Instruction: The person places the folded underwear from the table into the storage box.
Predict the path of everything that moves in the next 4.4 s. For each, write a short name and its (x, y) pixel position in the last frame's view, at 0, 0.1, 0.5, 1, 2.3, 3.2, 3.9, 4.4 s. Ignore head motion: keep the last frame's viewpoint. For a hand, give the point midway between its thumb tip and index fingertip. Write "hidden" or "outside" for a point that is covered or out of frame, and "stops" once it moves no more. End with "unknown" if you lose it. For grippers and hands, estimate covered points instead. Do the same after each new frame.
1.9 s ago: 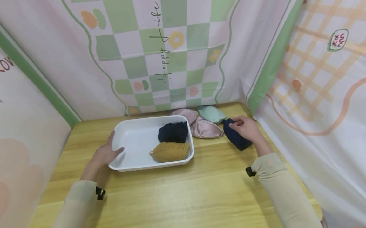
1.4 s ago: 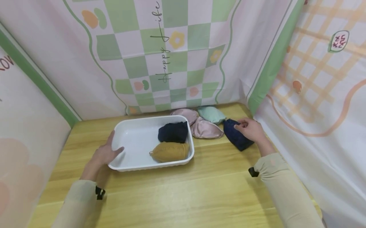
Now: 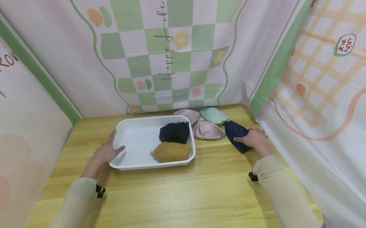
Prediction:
navy blue lace underwear: (238, 137) (238, 137) (239, 137) (239, 135) (234, 128) (227, 124) (221, 123) (216, 123)
right hand: (250, 135) (250, 136) (250, 135) (250, 136) (244, 129) (237, 125) (231, 124) (226, 124)

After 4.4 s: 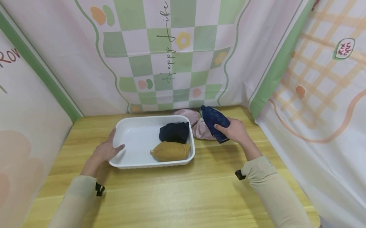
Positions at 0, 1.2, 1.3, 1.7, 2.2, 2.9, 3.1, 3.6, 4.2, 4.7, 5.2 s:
navy blue lace underwear: (216, 124) (207, 126) (206, 126) (203, 128) (199, 129) (191, 131) (190, 131) (185, 132) (177, 136) (172, 141) (171, 150)
right hand: (226, 125) (218, 127) (217, 127) (215, 129) (211, 129) (203, 131) (202, 132) (196, 129) (190, 135) (186, 140) (182, 147)

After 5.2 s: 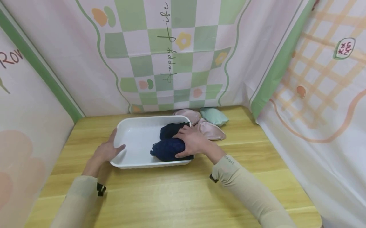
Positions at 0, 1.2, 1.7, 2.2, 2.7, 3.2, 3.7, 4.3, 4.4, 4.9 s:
right hand: (182, 147) (183, 134) (185, 130) (187, 127) (190, 125) (193, 122) (197, 120) (202, 117) (202, 117) (205, 117)

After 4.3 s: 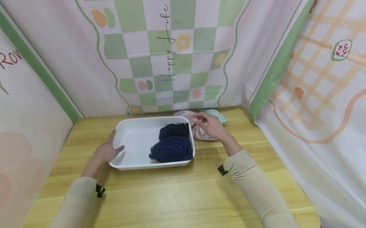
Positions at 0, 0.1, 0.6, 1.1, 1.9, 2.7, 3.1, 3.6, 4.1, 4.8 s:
right hand: (201, 118) (201, 118) (204, 117) (206, 117) (211, 119) (215, 119) (218, 121) (219, 122) (220, 126) (218, 130)

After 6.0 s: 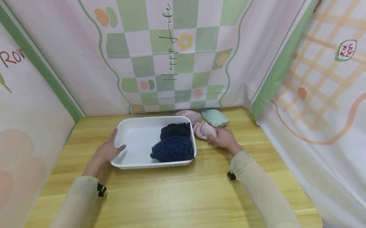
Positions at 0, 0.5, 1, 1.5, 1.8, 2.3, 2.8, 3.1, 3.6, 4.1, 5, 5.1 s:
pink satin underwear: (206, 132) (207, 129) (207, 127) (206, 123) (205, 121) (201, 118) (197, 116) (195, 116) (189, 116) (184, 116) (177, 118) (176, 119)
right hand: (219, 135) (219, 134) (220, 131) (219, 128) (218, 125) (215, 123) (211, 122) (209, 121) (204, 121) (199, 119) (191, 119) (190, 119)

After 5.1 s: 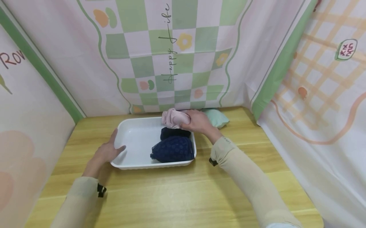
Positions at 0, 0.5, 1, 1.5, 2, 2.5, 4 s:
pink satin underwear: (176, 119) (173, 122) (172, 126) (175, 130) stops
right hand: (190, 119) (185, 122) (185, 124) (187, 127) (188, 122) (192, 117) (202, 111)

